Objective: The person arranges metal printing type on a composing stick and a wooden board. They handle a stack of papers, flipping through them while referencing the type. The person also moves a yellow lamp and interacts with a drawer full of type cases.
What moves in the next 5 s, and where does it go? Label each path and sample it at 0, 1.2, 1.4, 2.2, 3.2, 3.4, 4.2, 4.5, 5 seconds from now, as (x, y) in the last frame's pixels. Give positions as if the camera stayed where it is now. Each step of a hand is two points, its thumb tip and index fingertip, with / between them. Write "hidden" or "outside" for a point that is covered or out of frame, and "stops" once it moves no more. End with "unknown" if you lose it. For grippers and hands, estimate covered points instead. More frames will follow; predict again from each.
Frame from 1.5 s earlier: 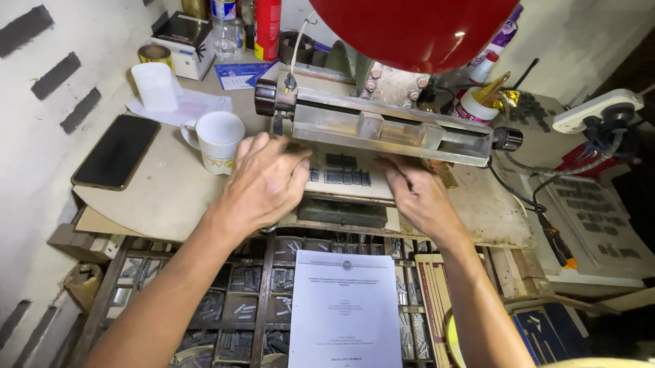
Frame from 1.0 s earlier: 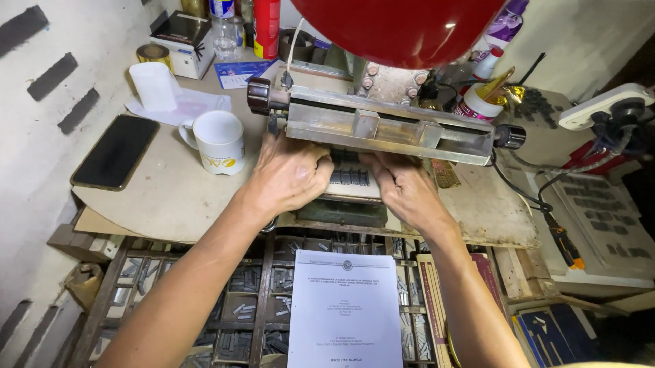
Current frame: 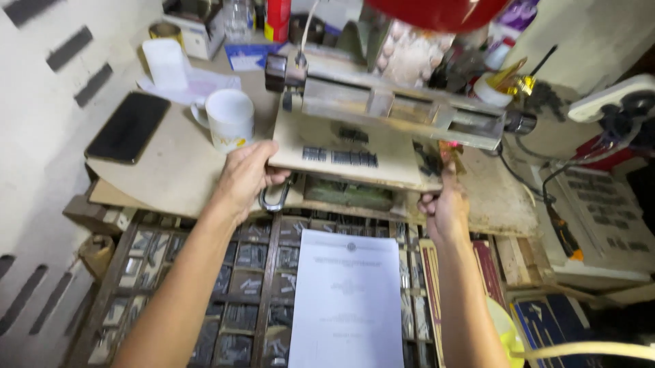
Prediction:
wooden board with metal type: (356, 141) (354, 182) (352, 181) (350, 186) stops
left hand: (275, 142)/(283, 148) (266, 195)/(273, 205) (236, 208)/(265, 201) (307, 336)/(302, 308) outside/(326, 348) (313, 341)/(314, 328) (323, 346)/(312, 330) stops
right hand: (456, 165)/(430, 177) (480, 263)/(454, 237) (436, 363)/outside (388, 346)/(395, 352) outside outside (397, 338)/(402, 341) (399, 338)/(400, 340) (394, 338)/(401, 335)

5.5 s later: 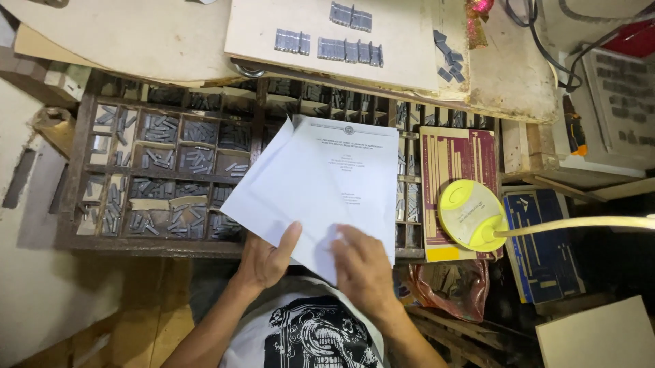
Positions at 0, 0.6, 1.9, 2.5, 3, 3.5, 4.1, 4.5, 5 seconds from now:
left hand: (296, 226)/(304, 201) (299, 224)/(289, 195) (296, 225)/(288, 202) (299, 222)/(285, 195) (296, 224)/(287, 198) (297, 226)/(287, 202) (300, 221)/(288, 198) stops
right hand: (336, 244)/(331, 243) (391, 220)/(396, 224) (387, 219)/(392, 217) stops

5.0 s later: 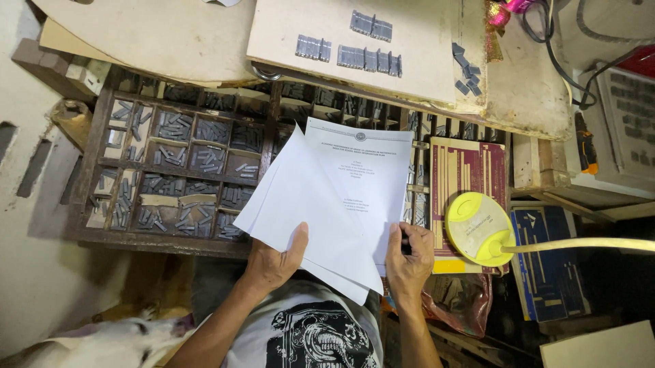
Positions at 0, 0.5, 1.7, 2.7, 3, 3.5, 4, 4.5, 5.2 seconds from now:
left hand: (312, 226)/(301, 203) (298, 227)/(307, 230) (306, 233)/(293, 214) (305, 232)/(290, 209) (307, 231)/(292, 209) (306, 230)/(292, 208) (306, 229)/(292, 208) (308, 224)/(295, 202) (311, 220)/(301, 206)
right hand: (396, 226)/(398, 227) (341, 275)/(338, 268) (400, 233)/(399, 232) stops

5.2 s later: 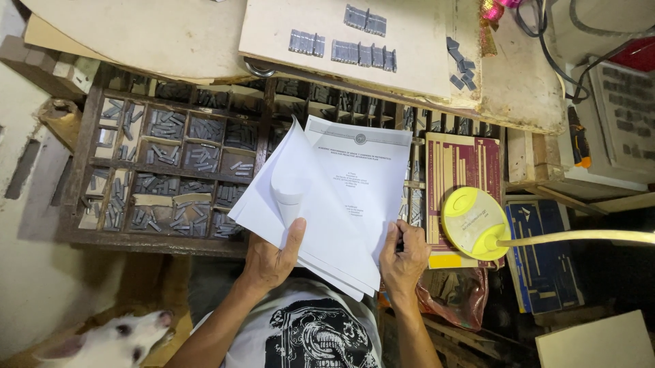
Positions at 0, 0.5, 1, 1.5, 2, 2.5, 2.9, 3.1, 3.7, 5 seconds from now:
stack of printed white papers: (336, 201) (335, 201) (331, 200) (334, 200) (334, 201) (334, 201) (334, 201) (334, 202) (334, 202) (412, 241)
left hand: (307, 219)/(297, 205) (295, 222)/(295, 229) (304, 226)/(295, 217) (301, 223)/(293, 212) (303, 220)/(296, 211) (302, 222)/(295, 215) (302, 221)/(295, 212) (302, 222)/(294, 212) (303, 224)/(295, 216) (369, 193)/(393, 213)
right hand: (394, 227)/(395, 227) (394, 228)/(395, 227) (394, 227)/(394, 226) (385, 235)/(391, 226) (385, 238)/(392, 227) (385, 236)/(393, 225) (385, 237)/(393, 225) (386, 237)/(394, 224) (432, 218)/(395, 220) (459, 259)/(450, 261)

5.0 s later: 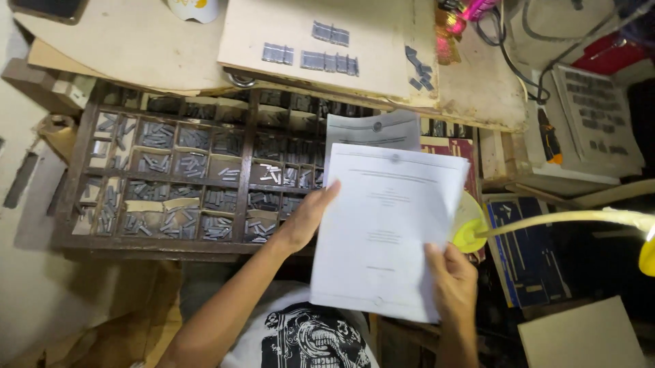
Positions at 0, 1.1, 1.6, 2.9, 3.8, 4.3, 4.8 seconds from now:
stack of printed white papers: (385, 231) (337, 231) (327, 229) (318, 219) (376, 179) (375, 209) (374, 200)
left hand: (339, 185)/(365, 205) (318, 202)/(313, 221) (290, 211)/(291, 211) (289, 196)/(290, 174) (341, 188)/(316, 154) (308, 211)/(316, 191) (316, 201)/(315, 168)
right hand: (431, 247)/(424, 250) (412, 200)/(400, 197) (395, 209)/(385, 207) (417, 249)/(391, 200) (401, 192)/(411, 177) (415, 199)/(427, 185) (412, 217)/(428, 200)

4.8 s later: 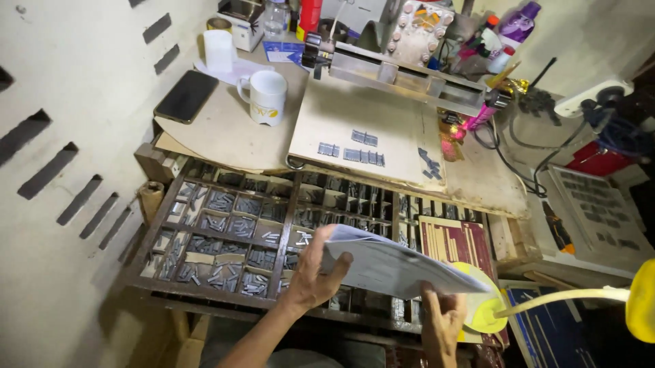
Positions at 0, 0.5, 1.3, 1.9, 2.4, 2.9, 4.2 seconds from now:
stack of printed white papers: (394, 266) (403, 256) (370, 256) (370, 256) (370, 256) (374, 254) (357, 264)
left hand: (350, 256)/(348, 233) (341, 254)/(341, 259) (289, 278)/(290, 263) (290, 281)/(294, 267) (298, 280)/(305, 270) (330, 285)/(325, 265) (315, 292)/(311, 272)
right hand: (428, 285)/(441, 273) (407, 289)/(405, 287) (438, 286)/(438, 275) unknown

